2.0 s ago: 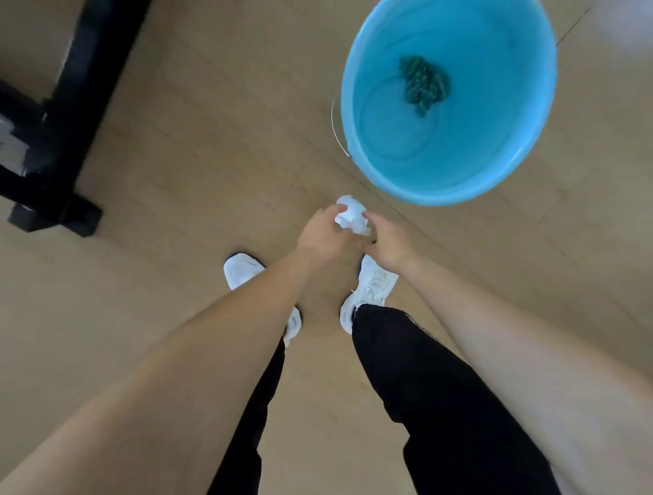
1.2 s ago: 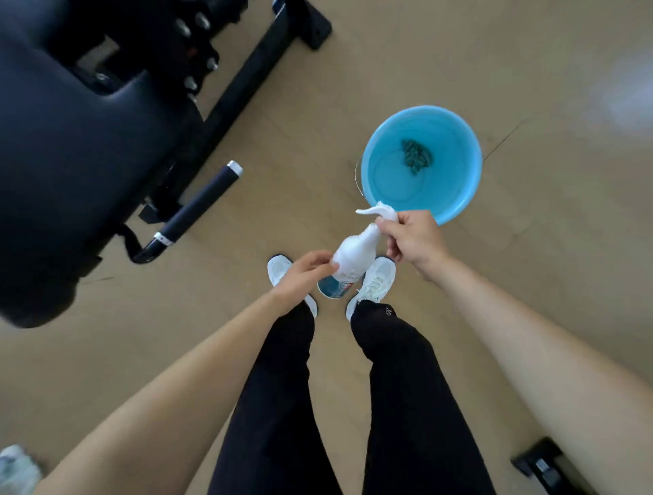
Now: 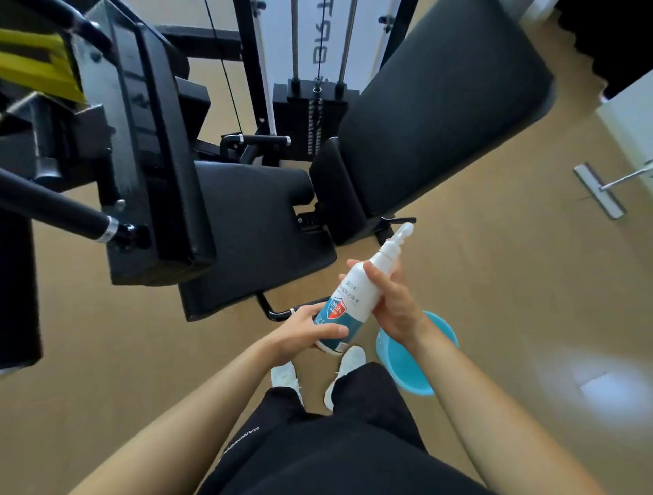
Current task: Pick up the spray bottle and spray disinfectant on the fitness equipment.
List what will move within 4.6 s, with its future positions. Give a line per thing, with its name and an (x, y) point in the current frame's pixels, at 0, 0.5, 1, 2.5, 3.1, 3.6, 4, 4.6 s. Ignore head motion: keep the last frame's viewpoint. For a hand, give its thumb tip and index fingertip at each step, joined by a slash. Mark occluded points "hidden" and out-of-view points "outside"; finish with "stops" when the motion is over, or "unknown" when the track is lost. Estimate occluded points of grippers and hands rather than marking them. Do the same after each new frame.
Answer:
white spray bottle with teal label: (359, 292) (377, 227) (377, 204) (360, 220) (357, 230) (352, 230) (299, 218) (310, 209)
left hand: (350, 331)/(348, 318) (367, 248)/(361, 254) (388, 147)/(390, 157) (358, 176)/(355, 186) (343, 200)/(336, 204) (321, 203)/(329, 206) (256, 193)/(268, 198) (288, 169)/(295, 180)
right hand: (358, 264)/(376, 244) (361, 234)/(365, 223) (356, 219)/(378, 194) (348, 231)/(362, 215) (347, 237)/(353, 226) (349, 240)/(352, 225) (301, 233)/(301, 215) (304, 226)/(305, 210)

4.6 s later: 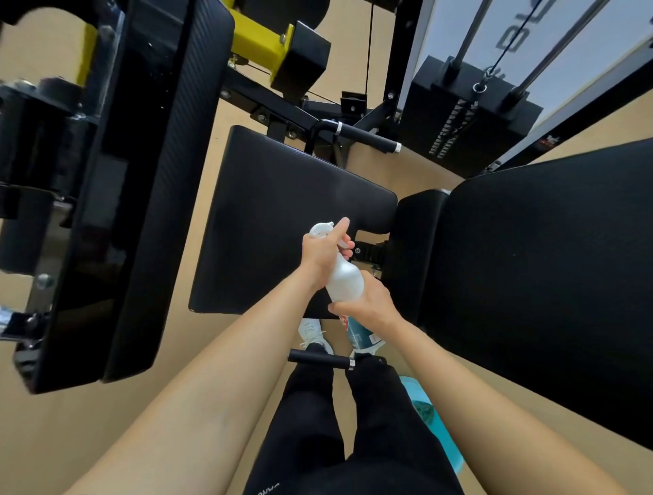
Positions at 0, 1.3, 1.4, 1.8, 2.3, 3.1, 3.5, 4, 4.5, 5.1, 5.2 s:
white spray bottle with teal label: (347, 288) (285, 335) (294, 336) (331, 297) (358, 199) (353, 224) (332, 326) (283, 430) (291, 458) outside outside
left hand: (349, 224)/(350, 243) (265, 288)/(258, 296) (276, 293)/(273, 300) (332, 245)/(326, 248) (370, 149)/(363, 151) (352, 175)/(348, 182) (334, 275)/(330, 278) (288, 381)/(282, 382) (303, 405)/(294, 409) (302, 441)/(291, 445) (292, 458)/(289, 448)
right hand: (327, 307)/(345, 279) (281, 362)/(285, 333) (290, 362)/(292, 332) (315, 318)/(327, 292) (339, 209)/(354, 195) (338, 240)/(351, 220) (315, 351)/(328, 318) (260, 458)/(278, 423) (270, 481)/(287, 450) outside/(277, 494) outside

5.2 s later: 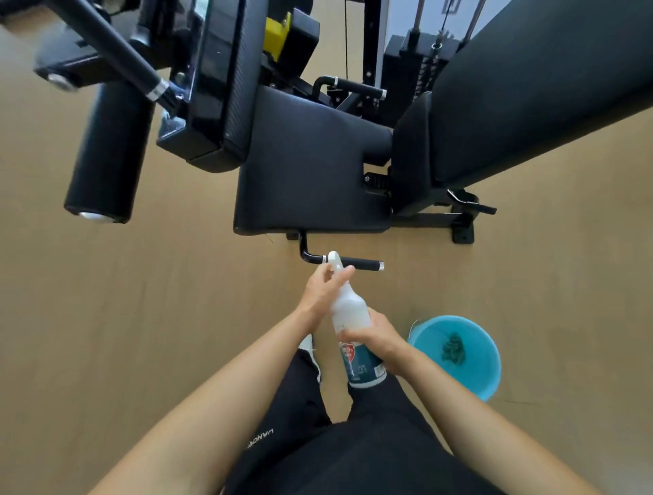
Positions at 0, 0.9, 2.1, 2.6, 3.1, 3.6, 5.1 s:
white spray bottle with teal label: (351, 320) (240, 260) (333, 101) (332, 71) (330, 36) outside (161, 222)
left hand: (353, 266)/(347, 274) (250, 322)/(237, 263) (360, 134)/(333, 119) (354, 101)/(335, 85) (354, 48)/(334, 48) outside (178, 277)/(197, 240)
right hand: (337, 338)/(340, 319) (222, 206)/(232, 196) (294, 42)/(300, 52) outside/(299, 16) outside outside (113, 131)/(133, 150)

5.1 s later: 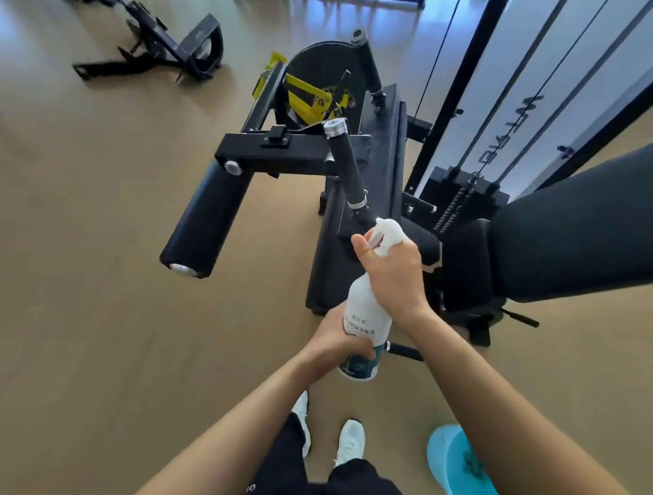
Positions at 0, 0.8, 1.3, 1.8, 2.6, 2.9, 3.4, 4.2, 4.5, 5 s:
white spray bottle with teal label: (368, 306) (154, 294) (149, 261) (162, 210) (146, 154) (144, 158) (131, 164) (117, 228) (103, 266) (103, 330)
left hand: (371, 355)/(379, 324) (146, 323)/(171, 308) (131, 280)/(142, 265) (145, 224)/(157, 213) (159, 128)/(176, 136) (173, 138)/(171, 143) (161, 144)/(150, 147) (150, 199)/(145, 212) (142, 234)/(136, 244) (145, 300)/(136, 298)
right hand: (358, 234)/(365, 248) (149, 248)/(158, 249) (165, 231)/(174, 230) (179, 183)/(186, 188) (131, 149)/(158, 151) (122, 149)/(153, 155) (108, 157)/(139, 162) (86, 217)/(118, 223) (75, 261)/(104, 260) (79, 331)/(110, 322)

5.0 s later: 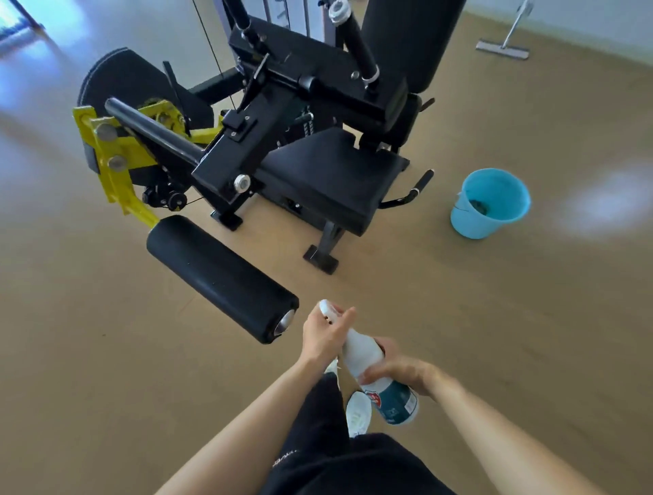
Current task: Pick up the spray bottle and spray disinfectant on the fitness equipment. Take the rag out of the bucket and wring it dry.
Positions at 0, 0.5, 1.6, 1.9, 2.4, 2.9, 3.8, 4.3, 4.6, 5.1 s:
white spray bottle with teal label: (366, 360) (430, 277) (488, 182) (516, 166) (520, 152) (463, 194) (447, 221) stops
left hand: (352, 309)/(342, 322) (437, 230)/(421, 228) (495, 135)/(476, 134) (528, 120)/(513, 117) (538, 115)/(525, 112) (468, 176)/(454, 172) (454, 214)/(446, 206) (468, 179)/(469, 171) stops
right hand: (360, 383)/(353, 360) (423, 276)/(416, 259) (504, 172)/(481, 167) (524, 160)/(513, 149) (517, 143)/(512, 135) (500, 185)/(497, 185) (484, 210)/(484, 209) (477, 209)/(480, 201) (475, 220)/(478, 213) (484, 207)/(485, 202)

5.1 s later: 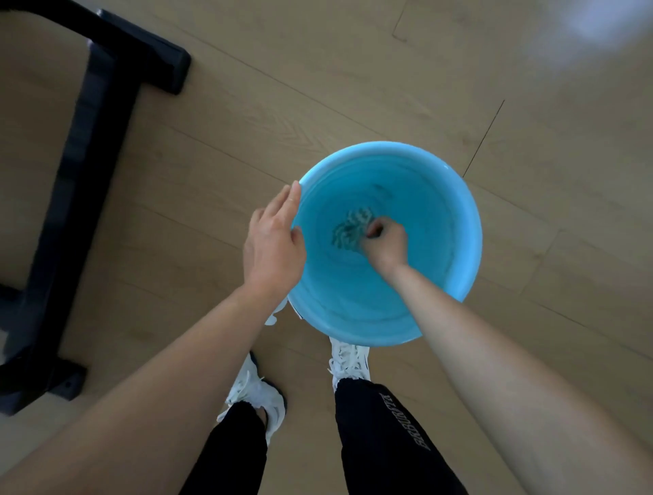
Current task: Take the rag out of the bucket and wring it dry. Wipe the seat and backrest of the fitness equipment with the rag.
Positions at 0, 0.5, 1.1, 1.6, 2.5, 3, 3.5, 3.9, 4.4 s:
green striped rag: (353, 230) (316, 380) hidden hidden hidden hidden hidden hidden hidden
left hand: (289, 224)/(293, 178) (365, 464)/(302, 407) unknown
right hand: (364, 243)/(364, 236) (362, 421)/(323, 342) unknown

